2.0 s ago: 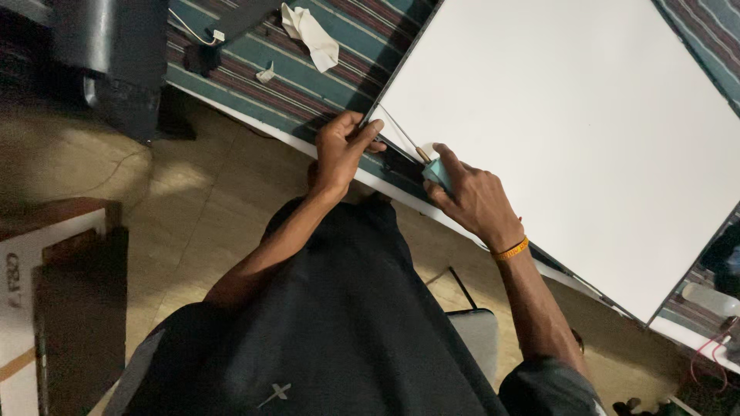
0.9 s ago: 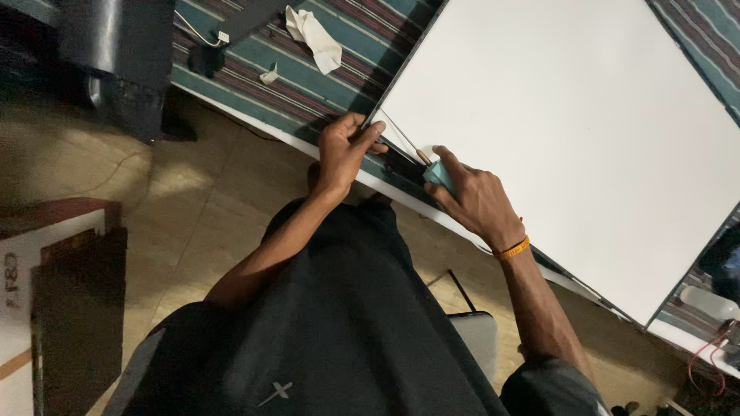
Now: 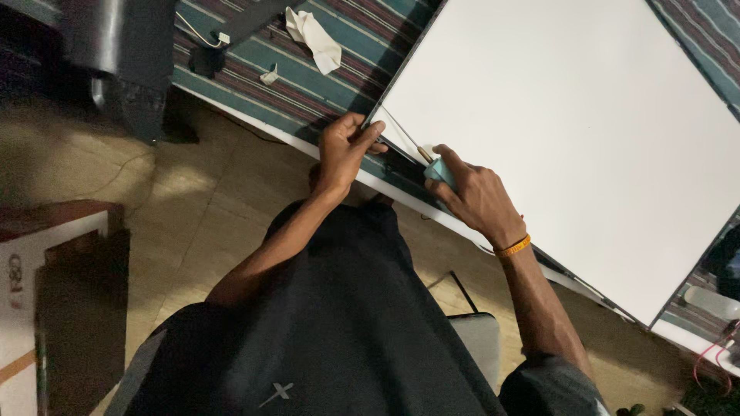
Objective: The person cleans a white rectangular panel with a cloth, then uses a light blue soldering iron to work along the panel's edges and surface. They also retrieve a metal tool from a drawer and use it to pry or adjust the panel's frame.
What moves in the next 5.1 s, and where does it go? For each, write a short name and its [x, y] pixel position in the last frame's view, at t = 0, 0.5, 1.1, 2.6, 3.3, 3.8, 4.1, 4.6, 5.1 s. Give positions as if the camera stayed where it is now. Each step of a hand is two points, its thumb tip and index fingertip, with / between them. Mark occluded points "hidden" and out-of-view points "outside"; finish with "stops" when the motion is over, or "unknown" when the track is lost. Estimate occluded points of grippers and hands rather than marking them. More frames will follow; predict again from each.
light blue soldering iron: [437, 172] [441, 164] [444, 158] [412, 193] [340, 193] [330, 68] [319, 72] stops
left hand: [382, 123]/[379, 130] [381, 124]/[380, 129] [381, 124]/[380, 131] [357, 113]/[357, 104] [210, 19]/[224, 43] [290, 71]/[291, 70] [287, 72]/[282, 63] [332, 115]/[332, 99] [393, 220]/[393, 212]
right hand: [428, 178]/[439, 149] [434, 171]/[442, 142] [436, 165]/[446, 137] [401, 205]/[420, 162] [332, 203]/[354, 158] [299, 75]/[355, 29] [308, 188]/[302, 171] [456, 241]/[463, 234] [470, 254]/[487, 241]

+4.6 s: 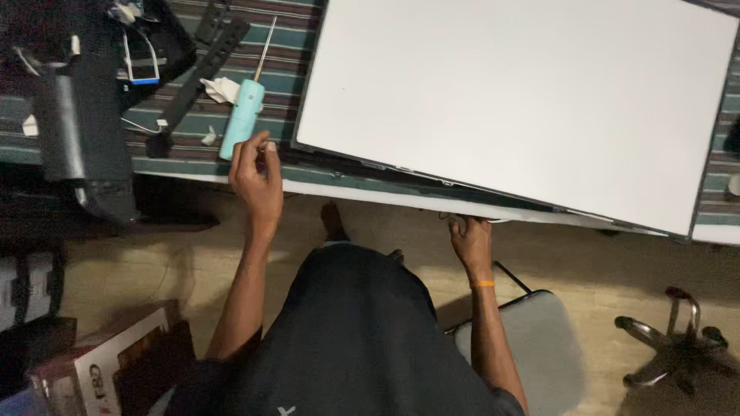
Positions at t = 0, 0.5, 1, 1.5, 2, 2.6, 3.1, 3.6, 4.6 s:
wooden drawer with white front: [480, 220] [485, 220] [490, 239] [485, 266] [476, 267] [478, 258] [539, 245] hidden hidden
metal tweezers: hidden hidden hidden hidden [534, 242] [609, 289] [678, 295] [681, 294] [688, 289]
left hand: [267, 146]/[264, 134] [359, 217]/[359, 210] [410, 261]/[405, 238] [400, 302]/[396, 285] [397, 328]/[391, 307] [401, 291]/[396, 276] [600, 281]/[605, 263] [655, 262]/[654, 258] [638, 241]/[636, 242]
right hand: [449, 220]/[454, 212] [469, 228]/[481, 210] [465, 257]/[472, 248] [526, 265]/[525, 260] [527, 248]/[534, 241] [640, 304]/[638, 297] [692, 309]/[687, 306] [688, 299]/[679, 301] [671, 265]/[678, 266]

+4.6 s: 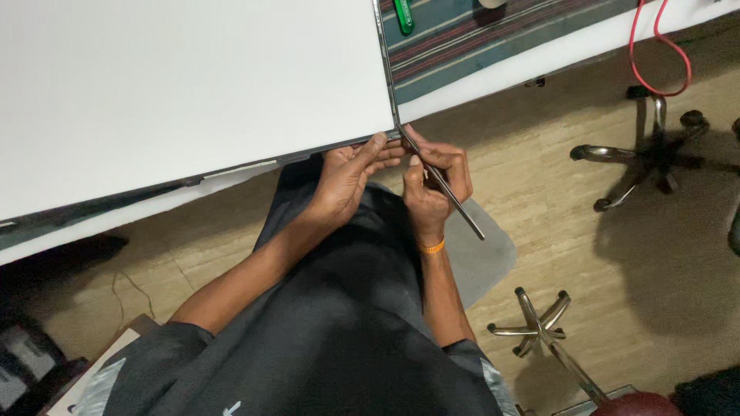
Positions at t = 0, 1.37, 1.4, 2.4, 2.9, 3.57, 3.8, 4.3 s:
metal tweezers: [442, 184] [415, 185] [417, 186] [431, 182] [427, 186] [422, 186] stops
right hand: [418, 158]/[424, 158] [402, 158]/[407, 160] [403, 157]/[408, 160] [412, 158]/[417, 162] [410, 159]/[415, 160] [406, 155]/[412, 158] [407, 159]/[414, 162] [405, 152]/[411, 158]

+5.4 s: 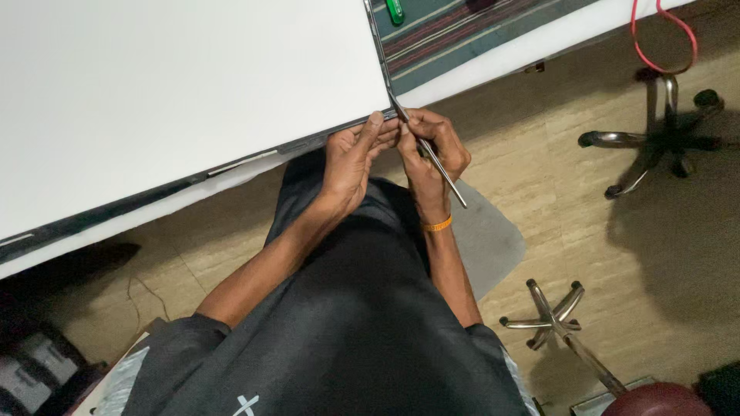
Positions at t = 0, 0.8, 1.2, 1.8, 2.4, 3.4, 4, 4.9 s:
metal tweezers: [429, 150] [418, 148] [438, 125] [455, 98] [465, 128] [460, 144] [427, 143] [421, 135]
left hand: [377, 119]/[396, 122] [378, 112]/[394, 113] [378, 114]/[390, 110] [383, 104]/[376, 86] [383, 72]/[380, 66] [372, 157]/[364, 141] [370, 113]/[379, 101] [373, 110]/[383, 97]
right hand: [407, 124]/[413, 127] [400, 122]/[402, 118] [419, 110]/[424, 107] [465, 80]/[447, 94] [469, 110]/[452, 121] [434, 122]/[446, 108] [401, 113]/[410, 111] [398, 107]/[404, 104]

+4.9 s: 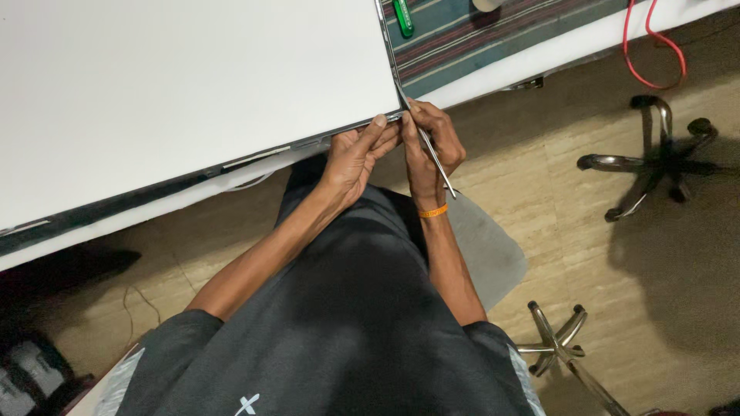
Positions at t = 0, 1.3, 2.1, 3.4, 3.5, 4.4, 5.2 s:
light blue soldering iron: hidden hidden hidden outside outside [30, 192] [29, 177]
metal tweezers: [427, 142] [453, 94] [488, 91] hidden hidden hidden hidden
left hand: [381, 117]/[391, 107] [383, 115]/[397, 114] [389, 158]/[392, 156] outside outside outside outside
right hand: [406, 115]/[412, 112] [444, 68]/[439, 90] [449, 73]/[461, 83] [96, 132]/[99, 128] [32, 178]/[32, 174] [21, 208]/[24, 170] [24, 191]/[23, 165]

